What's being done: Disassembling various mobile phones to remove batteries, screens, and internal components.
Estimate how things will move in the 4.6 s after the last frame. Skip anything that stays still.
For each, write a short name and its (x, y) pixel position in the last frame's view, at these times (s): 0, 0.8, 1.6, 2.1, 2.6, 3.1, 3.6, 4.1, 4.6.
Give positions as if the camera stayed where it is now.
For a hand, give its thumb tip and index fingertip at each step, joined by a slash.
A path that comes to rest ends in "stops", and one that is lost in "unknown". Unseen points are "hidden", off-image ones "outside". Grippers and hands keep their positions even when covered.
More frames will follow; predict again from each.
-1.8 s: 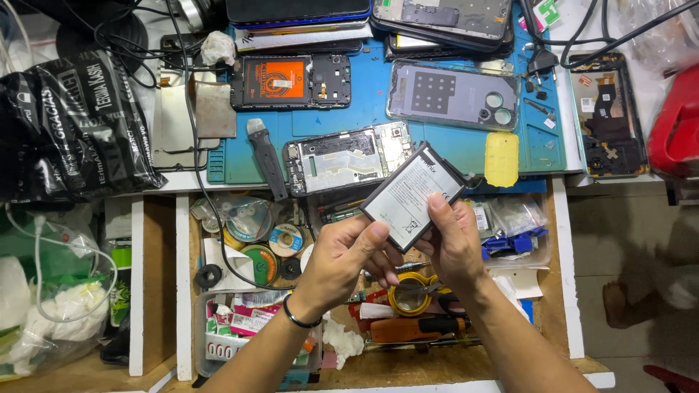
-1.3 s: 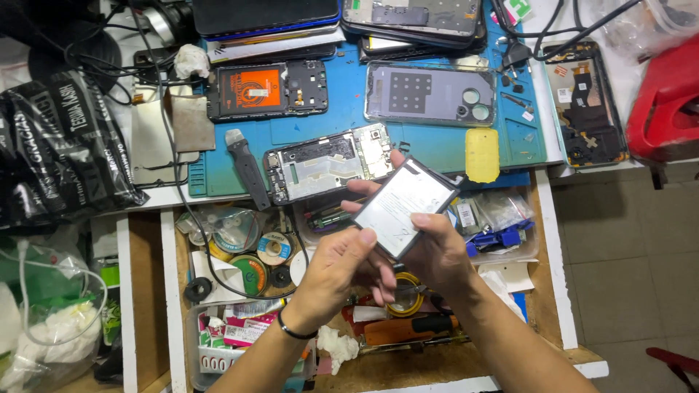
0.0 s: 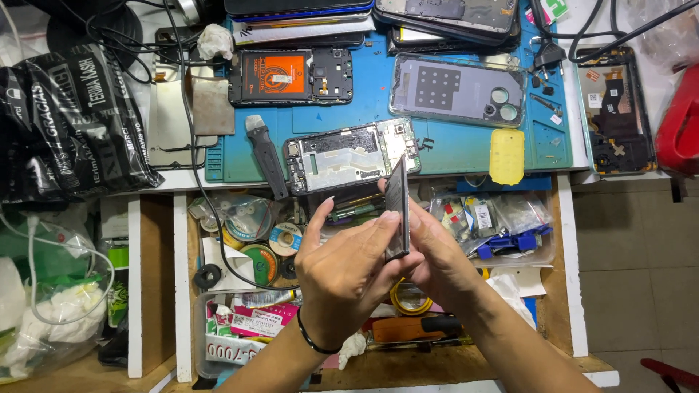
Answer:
flat phone battery with white label: (398, 207) (390, 227) (389, 240) (397, 239) (376, 217) (371, 223) (376, 230) (395, 197) (372, 231)
left hand: (416, 258)/(396, 218) (392, 245)/(396, 212) (384, 248)/(396, 238) (386, 286)/(386, 194) (385, 244)/(375, 216) (376, 245)/(370, 229) (376, 253)/(372, 237) (373, 238)/(397, 196) (380, 222)/(385, 200)
right hand: (410, 219)/(378, 187) (402, 234)/(396, 217) (398, 245)/(396, 234) (414, 228)/(415, 217) (396, 240)/(390, 228) (399, 248)/(389, 224) (403, 237)/(394, 220) (418, 220)/(388, 199) (388, 233)/(367, 234)

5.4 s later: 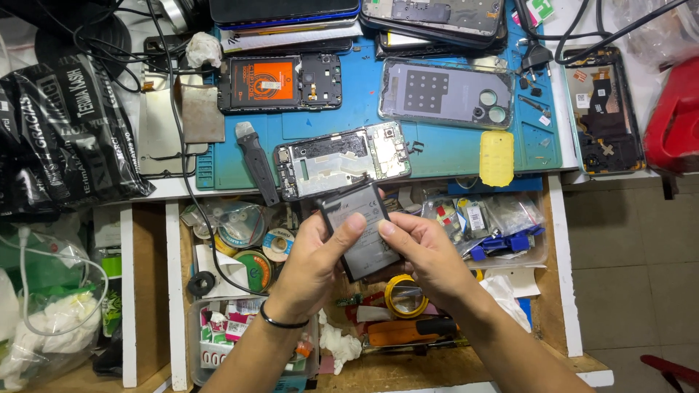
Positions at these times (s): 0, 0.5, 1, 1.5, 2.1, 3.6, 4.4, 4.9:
flat phone battery with white label: (363, 230) (380, 210) (386, 219) (402, 203) (407, 203) (194, 189) (234, 143) (229, 144)
left hand: (363, 213)/(377, 201) (360, 219)/(371, 224) (363, 223)/(371, 230) (381, 232)/(394, 231) (365, 227)/(399, 242) (164, 234)/(222, 138) (264, 155)/(223, 130) (324, 198)/(346, 122)
right hand: (381, 225)/(361, 220) (423, 197)/(385, 202) (427, 191)/(397, 203) (436, 185)/(409, 204) (439, 181)/(409, 198) (384, 243)/(360, 246) (371, 237)/(342, 233) (362, 231)/(365, 255)

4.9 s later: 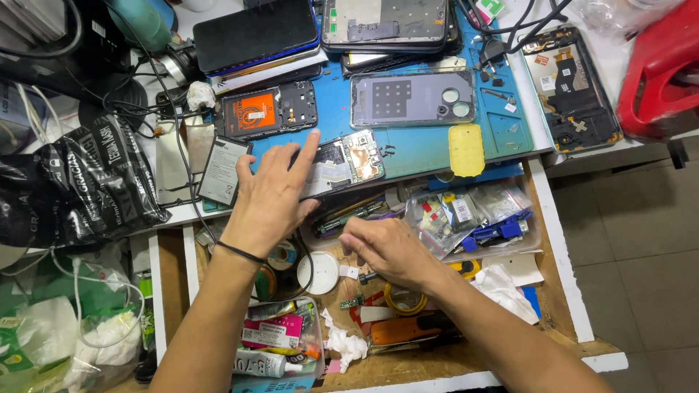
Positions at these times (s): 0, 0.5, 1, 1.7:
opened phone chassis with green circuit board: (331, 167) (323, 158) (384, 197) (387, 211)
left hand: (310, 207)/(316, 137) (324, 216)/(275, 133) (404, 258)/(321, 178) (308, 240)/(279, 185)
right hand: (341, 232)/(350, 254) (345, 225)/(336, 190) (377, 216)/(342, 181) (433, 177)/(342, 207)

